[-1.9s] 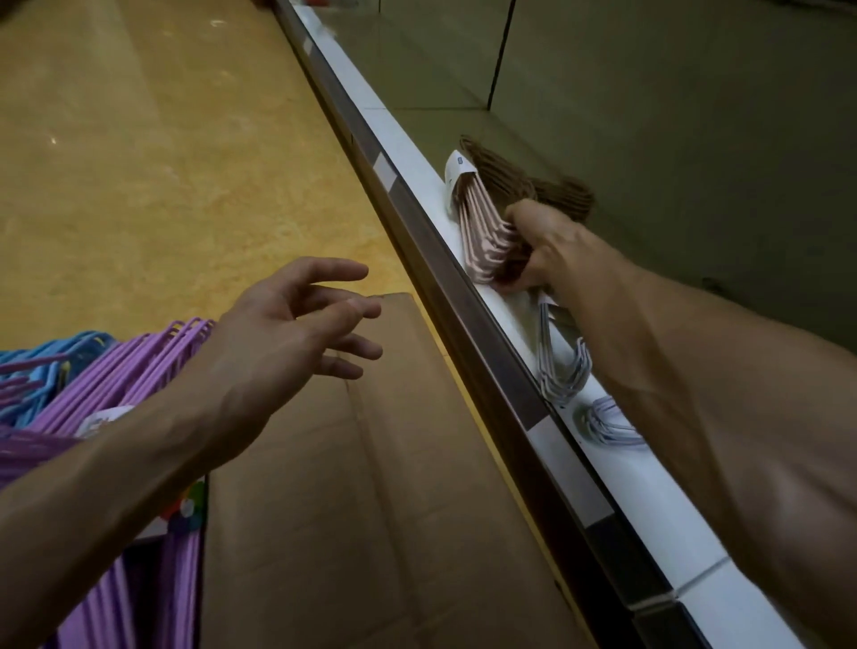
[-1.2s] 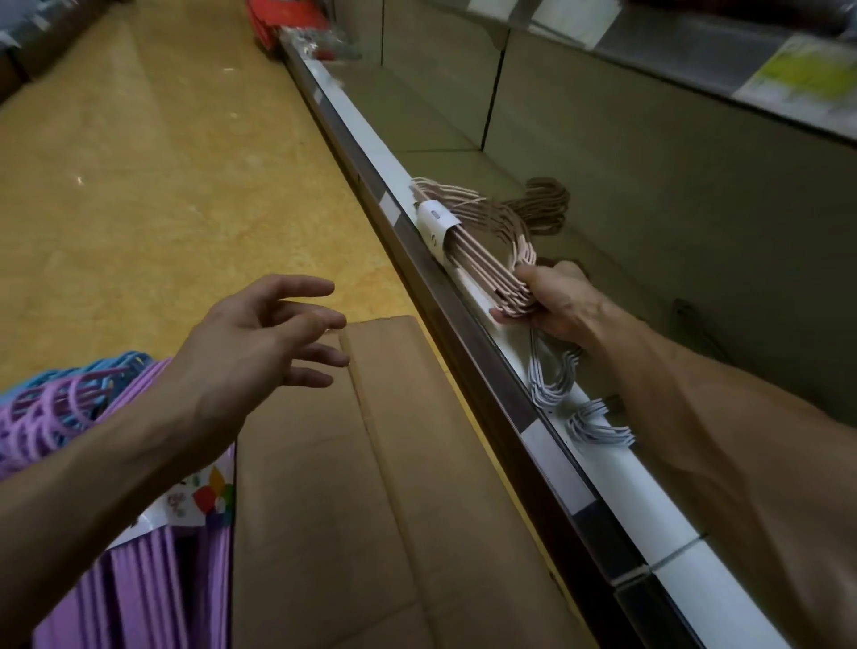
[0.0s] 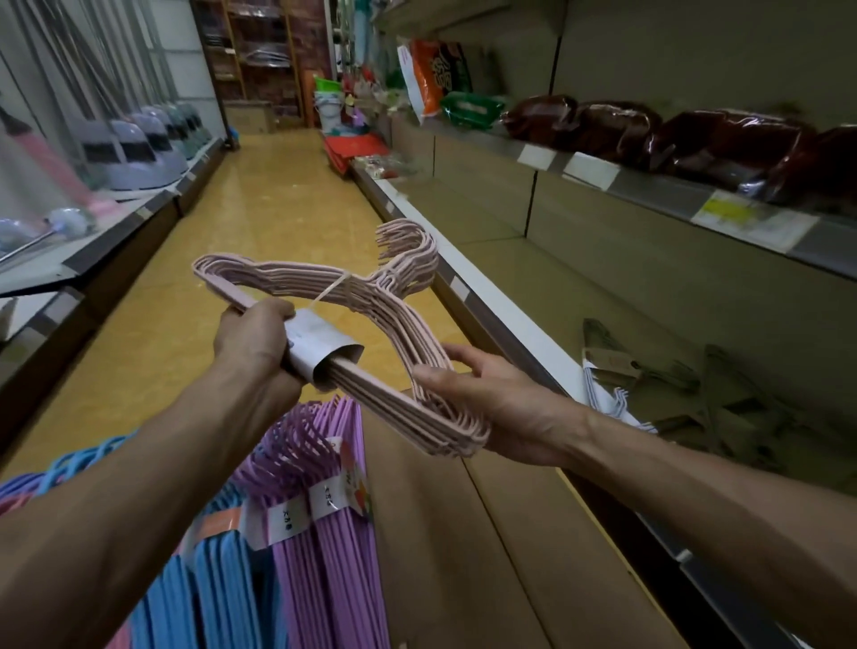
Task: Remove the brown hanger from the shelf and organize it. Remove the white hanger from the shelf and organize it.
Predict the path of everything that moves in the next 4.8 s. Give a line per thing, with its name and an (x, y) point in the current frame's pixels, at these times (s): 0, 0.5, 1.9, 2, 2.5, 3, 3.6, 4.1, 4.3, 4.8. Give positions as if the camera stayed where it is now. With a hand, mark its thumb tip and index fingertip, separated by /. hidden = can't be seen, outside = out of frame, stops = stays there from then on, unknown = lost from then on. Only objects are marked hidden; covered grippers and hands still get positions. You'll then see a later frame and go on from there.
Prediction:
brown hanger bundle: (359, 321) (425, 341) (400, 487) (397, 488) (389, 495) (399, 513) stops
white hanger bundle with label: (613, 364) (613, 364) (613, 364) (613, 364) (613, 364) (613, 364) (613, 364) (614, 366) (611, 356) (539, 343)
left hand: (291, 308)/(286, 308) (376, 305)/(367, 300) (363, 396)/(363, 392) (361, 401)/(356, 391) (360, 424)/(357, 397) (402, 388)/(389, 367) (527, 331)/(527, 318) (537, 361)/(542, 345) (531, 364)/(539, 352) (497, 343)/(506, 334)
right hand: (419, 380)/(415, 353) (436, 319)/(435, 350) (381, 474)/(389, 452) (374, 474)/(380, 452) (371, 473)/(373, 461) (462, 448)/(460, 448) (627, 393)/(628, 411) (618, 399)/(615, 398) (618, 380)/(608, 376) (564, 387)/(563, 365)

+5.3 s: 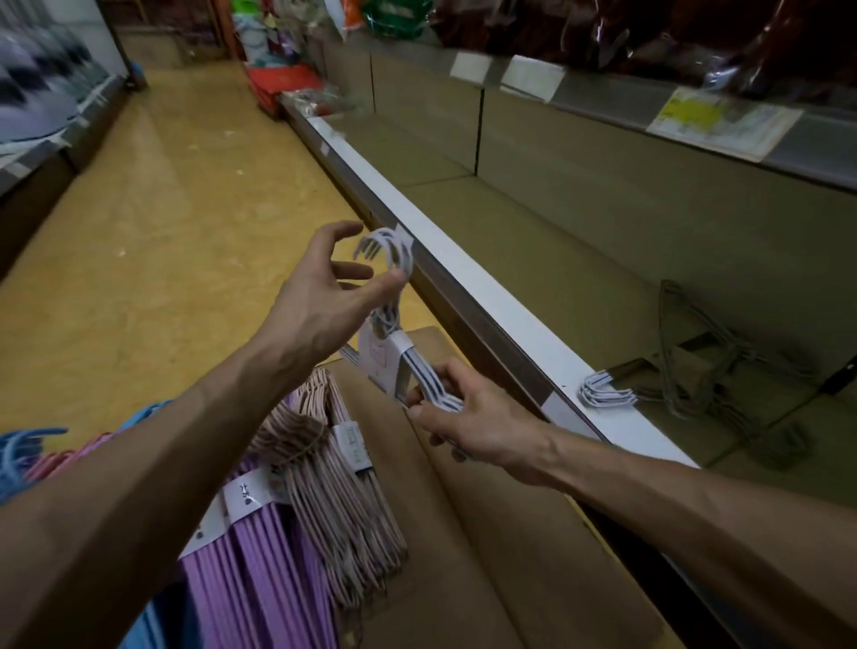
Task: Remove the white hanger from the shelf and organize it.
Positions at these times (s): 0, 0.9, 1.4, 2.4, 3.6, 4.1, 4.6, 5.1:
white hanger bundle with label: (392, 351) (372, 434) (362, 451) (364, 458) stops
gray-white hanger bundle without label: (703, 341) (703, 341) (703, 341) (703, 341) (688, 343) (582, 339) (427, 364) (358, 367)
left hand: (404, 267)/(365, 221) (341, 379)/(335, 345) (318, 392)/(322, 366) (494, 295)/(503, 272) (579, 326)/(590, 314) (504, 292)/(484, 272) (318, 198)/(342, 219) (239, 203)/(255, 229)
right hand: (413, 409)/(414, 380) (376, 457)/(370, 442) (364, 480)/(366, 464) (580, 395)/(574, 403) (764, 356)/(769, 356) (649, 324)/(639, 311) (491, 333)/(470, 315) (429, 348)/(407, 292)

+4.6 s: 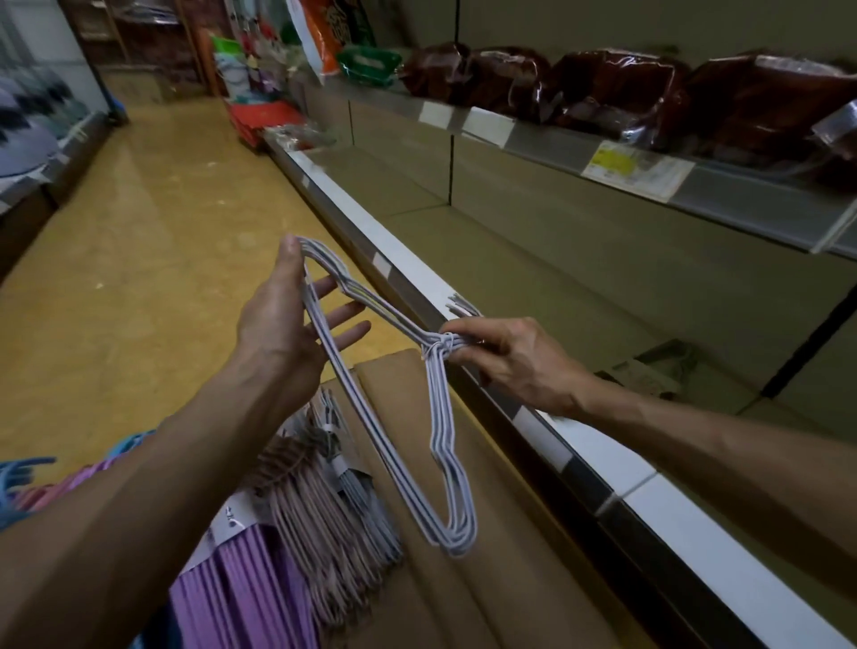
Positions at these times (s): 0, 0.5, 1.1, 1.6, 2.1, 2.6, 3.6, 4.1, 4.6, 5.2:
gray-white hanger bundle without label: (399, 381) (338, 386) (351, 397) (389, 397) (400, 433) (365, 473) (373, 478) stops
gray-white hanger bundle with label: (645, 377) (645, 377) (645, 377) (645, 377) (645, 377) (645, 377) (645, 377) (639, 384) (607, 362) (434, 394)
left hand: (297, 238)/(320, 254) (228, 244)/(241, 265) (225, 265)/(262, 278) (295, 307)/(276, 316) (277, 323)/(279, 318) (255, 329)/(262, 321) (457, 342)/(467, 338) (556, 368)/(567, 366) (508, 355)/(513, 349) (399, 281)/(426, 306)
right hand: (456, 352)/(437, 336) (400, 367)/(379, 317) (371, 361)/(346, 383) (407, 380)/(404, 381) (383, 420)/(382, 401) (343, 446)/(341, 430) (600, 407)/(591, 401) (663, 422)/(689, 415) (657, 387)/(665, 404) (507, 400)/(493, 383)

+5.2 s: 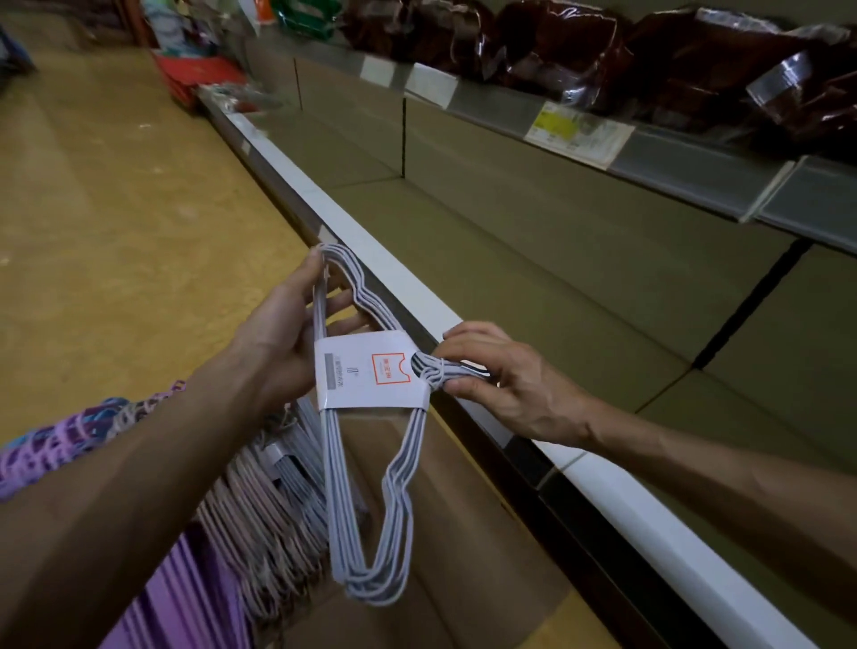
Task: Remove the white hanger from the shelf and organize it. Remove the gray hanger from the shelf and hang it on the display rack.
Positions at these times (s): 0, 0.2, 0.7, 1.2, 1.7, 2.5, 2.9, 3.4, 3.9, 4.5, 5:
white hanger bundle with label: (288, 468) (288, 468) (288, 468) (288, 468) (288, 468) (288, 468) (288, 468) (288, 468) (288, 468) (288, 468) (292, 446)
gray-white hanger bundle with label: (371, 375) (346, 386) (304, 358) (301, 359) (353, 376) (310, 432) (251, 447) (251, 447) (251, 447) (251, 447) (270, 429)
left hand: (328, 252)/(360, 279) (293, 254)/(335, 283) (193, 240)/(248, 259) (192, 235)/(252, 255) (146, 263)/(188, 283) (82, 299)/(129, 318) outside outside (43, 326)/(71, 337) (253, 390)/(220, 382) (287, 369)/(273, 354)
right hand: (447, 379)/(434, 361) (420, 385)/(406, 362) (404, 351)/(401, 329) (338, 375)/(316, 366) (367, 385)/(369, 370) (315, 433)/(322, 422) (218, 484)/(224, 487) outside (180, 527)/(186, 529) (302, 468)/(339, 408) (273, 468)/(339, 412)

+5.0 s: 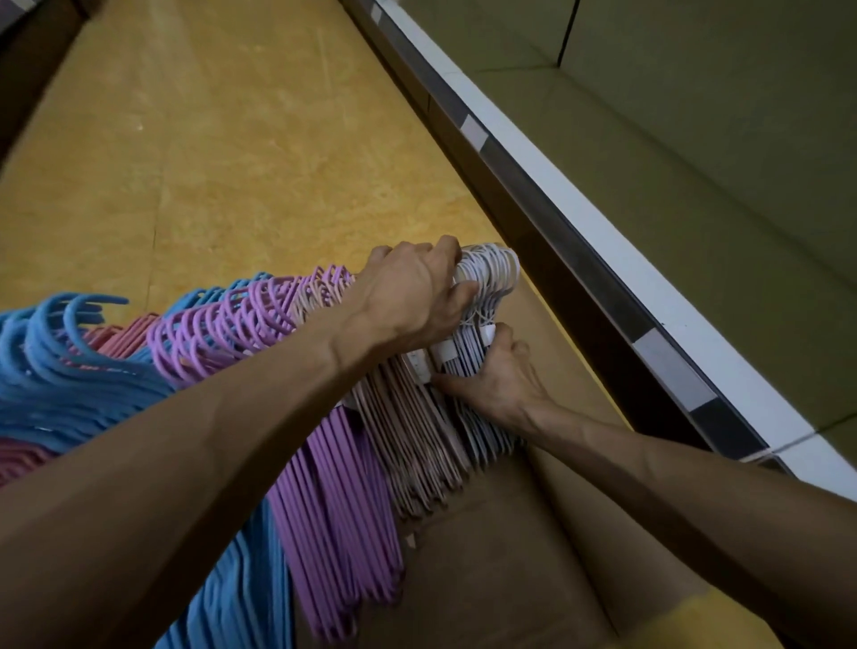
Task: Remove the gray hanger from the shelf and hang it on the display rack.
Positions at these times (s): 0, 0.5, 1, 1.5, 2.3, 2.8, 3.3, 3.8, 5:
white hanger bundle with label: (449, 359) (460, 348) (475, 311) (370, 180) hidden hidden hidden hidden hidden
gray-white hanger bundle without label: (469, 359) (477, 344) (495, 315) (397, 186) hidden hidden hidden hidden hidden
gray-white hanger bundle with label: (487, 341) (486, 334) (525, 308) (387, 140) hidden hidden hidden hidden hidden
left hand: (477, 274)/(453, 254) (487, 275)/(469, 247) (442, 193)/(416, 190) (294, 146)/(290, 155) unknown
right hand: (428, 376)/(490, 331) (432, 350)/(490, 332) (479, 338)/(503, 321) (411, 253)/(401, 219) unknown

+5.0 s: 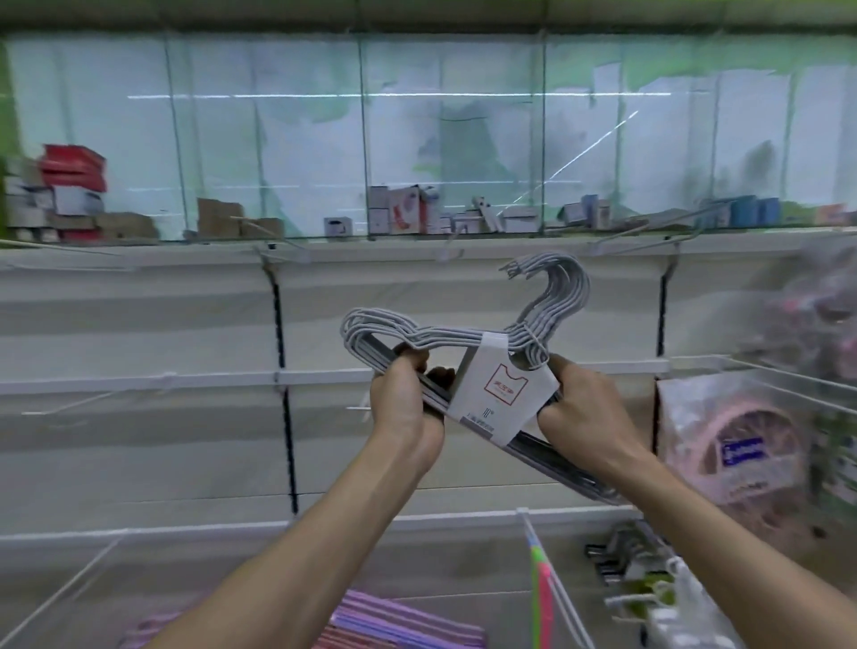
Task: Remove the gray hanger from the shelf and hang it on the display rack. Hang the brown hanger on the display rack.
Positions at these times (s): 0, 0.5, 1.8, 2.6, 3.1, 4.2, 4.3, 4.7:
white hanger bundle with label: (498, 391) (348, 350) (321, 301) (332, 319) (328, 320) (337, 306) stops
gray-white hanger bundle without label: (501, 384) (357, 347) (327, 302) (337, 318) (332, 320) (341, 305) stops
gray-white hanger bundle with label: (503, 380) (364, 344) (331, 301) (339, 318) (334, 320) (343, 304) stops
left hand: (431, 357)/(421, 357) (233, 325)/(229, 324) (243, 296)/(249, 288) (253, 322)/(241, 308) (264, 312)/(272, 290) (258, 354)/(268, 340) (265, 369)/(277, 354) (363, 422)/(385, 407)
right hand: (548, 402)/(516, 380) (339, 349)/(316, 339) (316, 288)/(309, 285) (323, 305)/(317, 300) (323, 307)/(317, 296) (345, 351)/(346, 344) (358, 354)/(358, 347) (479, 396)/(476, 386)

